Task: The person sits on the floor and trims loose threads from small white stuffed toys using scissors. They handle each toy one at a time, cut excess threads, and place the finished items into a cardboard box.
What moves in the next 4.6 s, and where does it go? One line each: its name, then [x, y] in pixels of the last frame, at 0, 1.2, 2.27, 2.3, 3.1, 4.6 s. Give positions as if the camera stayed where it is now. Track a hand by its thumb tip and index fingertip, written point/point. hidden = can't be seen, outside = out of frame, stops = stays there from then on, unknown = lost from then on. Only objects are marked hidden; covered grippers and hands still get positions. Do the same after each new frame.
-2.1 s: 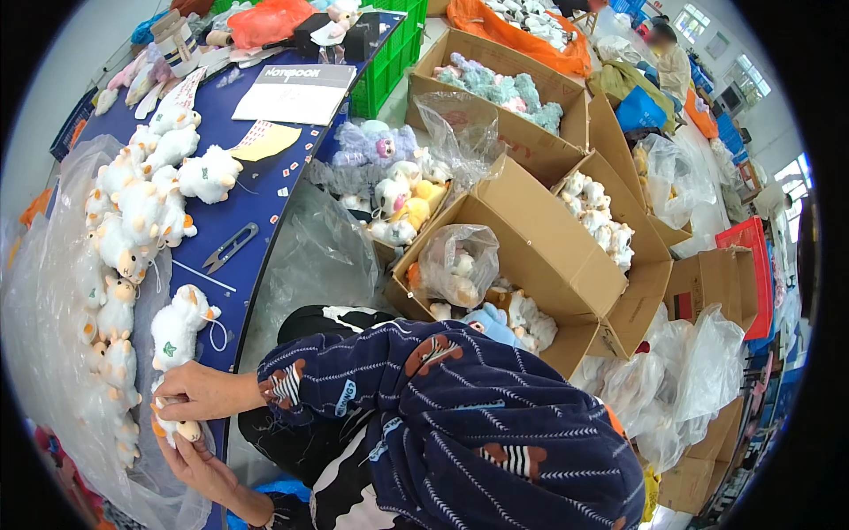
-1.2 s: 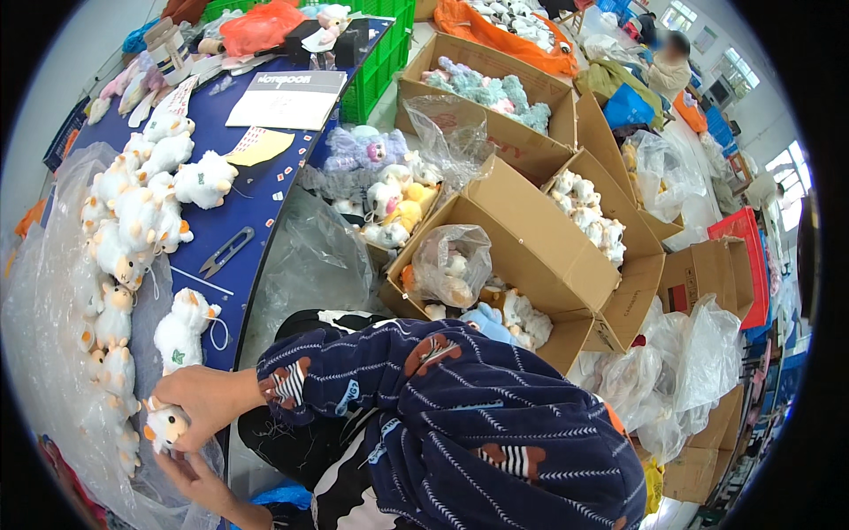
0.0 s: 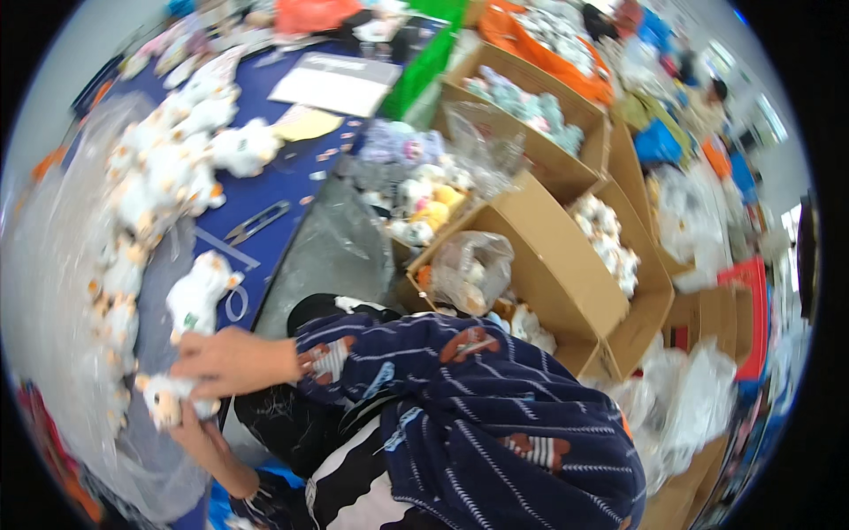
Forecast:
white plush alpaca toy: [172, 399] [193, 350] [182, 351] [181, 351] [179, 364] outside
left hand: [181, 398]/[161, 382] [199, 361]/[182, 343] [203, 380]/[190, 370] [203, 381]/[188, 369] [205, 382]/[163, 360] outside
right hand: [203, 398]/[181, 374] [255, 406]/[247, 400] [202, 353]/[205, 346] [199, 354]/[203, 346] [215, 366]/[215, 361] [225, 306]/[210, 282]

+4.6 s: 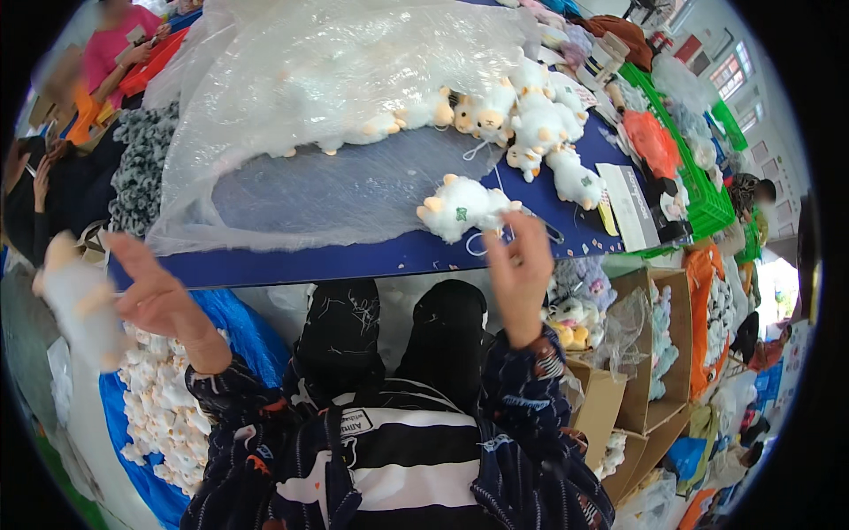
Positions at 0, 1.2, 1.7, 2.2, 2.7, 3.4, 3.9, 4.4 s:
white plush alpaca toy: [464, 209] [443, 195] [459, 210] [463, 223] [460, 226] [458, 229] [459, 223] [481, 208]
dark thread snips: [547, 228] [533, 219] [547, 220] [488, 220] [483, 222] [466, 211] [461, 201] [554, 228]
left hand: [112, 306]/[107, 233] [405, 174]/[400, 176] [429, 200]/[427, 191] [431, 203]/[428, 194] [432, 200]/[429, 194] [430, 199]/[423, 197] [435, 198]/[428, 190] [447, 240]/[461, 202]
right hand: [486, 237]/[501, 214] [531, 227]/[542, 207] [548, 242]/[555, 228] [503, 238]/[500, 215] [502, 239]/[498, 216] [499, 230]/[495, 215] [496, 216]/[493, 210] [558, 238]/[564, 224]

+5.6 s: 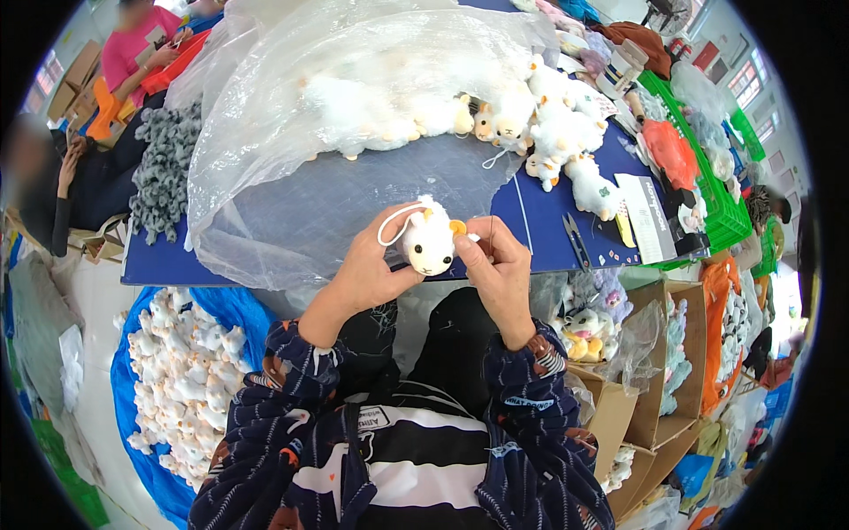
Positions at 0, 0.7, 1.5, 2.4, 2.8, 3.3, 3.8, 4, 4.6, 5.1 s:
white plush alpaca toy: [427, 236] [417, 232] [418, 243] [436, 227] [447, 221] [452, 215] [456, 220] [457, 222] [434, 208] [426, 213]
dark thread snips: [577, 241] [577, 241] [577, 241] [577, 241] [577, 241] [577, 237] [503, 256] [496, 250] [536, 233] [544, 240]
left hand: [422, 268]/[423, 210] [400, 245]/[399, 218] [402, 279]/[387, 225] [442, 253]/[426, 219] [451, 249]/[433, 211] [460, 240]/[435, 205] [457, 244]/[438, 209] [456, 246]/[440, 212] [444, 227]/[430, 204] [422, 214]/[428, 202]
right hand: [453, 242]/[457, 237] [443, 232]/[442, 230] [452, 219]/[441, 222] [464, 244]/[471, 219] [472, 269]/[477, 261] [571, 253]/[579, 242] [510, 278]/[515, 251] [503, 272]/[508, 246] [541, 248]/[548, 229] [440, 271]/[447, 244]

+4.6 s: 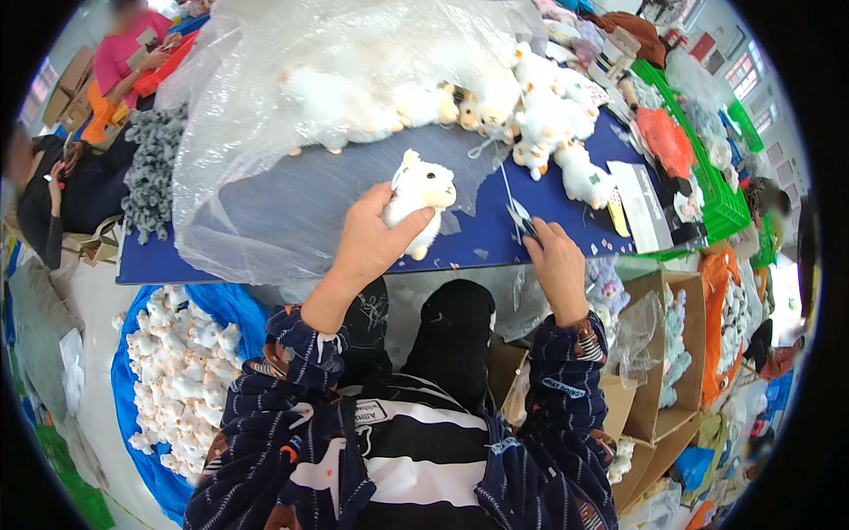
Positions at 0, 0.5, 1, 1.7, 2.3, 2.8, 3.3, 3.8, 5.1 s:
white plush alpaca toy: [418, 199] [409, 204] [393, 202] [340, 212] hidden hidden hidden hidden hidden
white plush alpaca toy: [584, 178] [584, 178] [584, 178] [584, 178] [592, 174] [442, 201] [416, 198] [414, 204] [422, 214]
dark thread snips: [524, 223] [531, 229] [531, 229] [531, 229] [531, 229] [531, 229] [531, 229] [531, 229] [454, 249]
yellow sticker sheet: [617, 215] [617, 215] [617, 215] [617, 215] [562, 217] [505, 221] [486, 232] [598, 181] [601, 191]
left hand: [427, 217]/[414, 195] [404, 205]/[412, 193] [389, 196]/[395, 182] [318, 210]/[323, 183] [354, 260]/[386, 243] [422, 193]/[429, 177] [374, 173]/[403, 168] [385, 180]/[402, 177] [412, 181]/[426, 183]
right hand: [530, 238]/[536, 219] [424, 262]/[430, 235] [418, 242]/[421, 237] [411, 270]/[414, 254] [601, 201]/[614, 190] [490, 229]/[503, 195] [488, 274]/[484, 256] [608, 215]/[613, 204] [483, 269]/[473, 237]

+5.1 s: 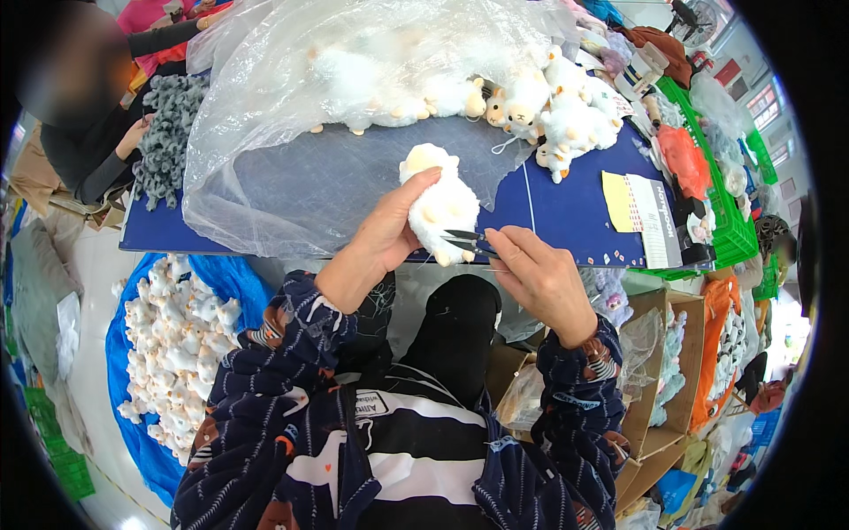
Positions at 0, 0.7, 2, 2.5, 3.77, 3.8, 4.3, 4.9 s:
dark thread snips: [472, 242] [549, 218] [544, 228] [544, 228] [541, 227] [542, 228] [549, 221] [485, 240]
left hand: [435, 170]/[447, 173] [437, 169]/[450, 177] [429, 250]/[426, 207] [436, 227]/[436, 216] [441, 220]/[436, 178] [441, 222]/[436, 179] [432, 218]/[440, 194] [438, 236]/[452, 198]
right hand: [498, 266]/[492, 232] [553, 237]/[554, 213] [472, 224]/[466, 216] [476, 232]/[482, 229] [532, 261]/[537, 246] [545, 240]/[553, 223] [546, 244]/[555, 225] [506, 272]/[504, 235]

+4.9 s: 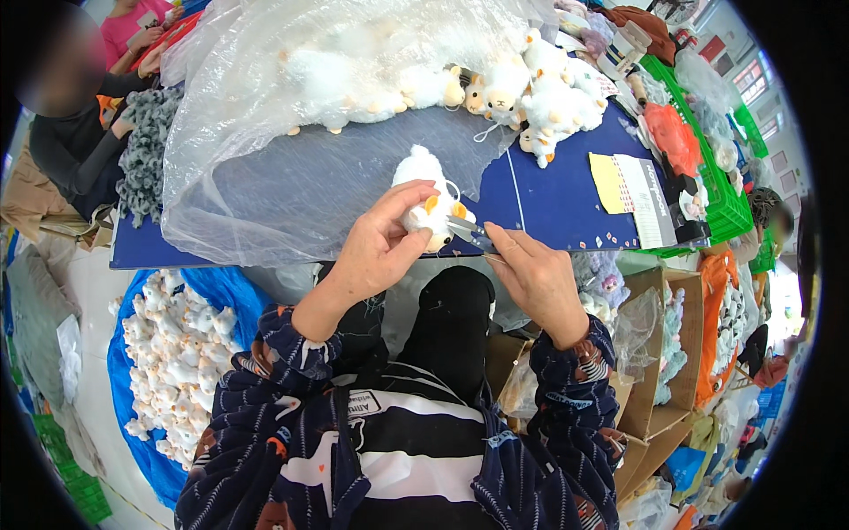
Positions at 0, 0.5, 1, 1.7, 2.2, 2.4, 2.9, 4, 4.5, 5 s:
white plush alpaca toy: [426, 199] [428, 201] [430, 201] [432, 198] [433, 196] [431, 199] [429, 198] [417, 180] [417, 177] [423, 186]
dark thread snips: [471, 233] [472, 236] [474, 241] [471, 251] [465, 243] [483, 241] [543, 208] [547, 209] [478, 231] [452, 221]
left hand: [423, 232]/[435, 192] [429, 238]/[439, 197] [433, 248]/[445, 199] [440, 251]/[448, 192] [441, 249]/[447, 187] [439, 248]/[444, 186] [435, 234]/[438, 188] [406, 221]/[409, 181] [416, 213]/[416, 200] [411, 204]/[416, 203]
right hand: [496, 263]/[491, 226] [494, 267]/[490, 229] [493, 267]/[492, 234] [490, 279]/[487, 246] [487, 269]/[484, 233] [493, 260]/[496, 224] [535, 218]/[545, 203] [550, 221]/[556, 209] [486, 251]/[491, 224] [467, 243]/[472, 218]

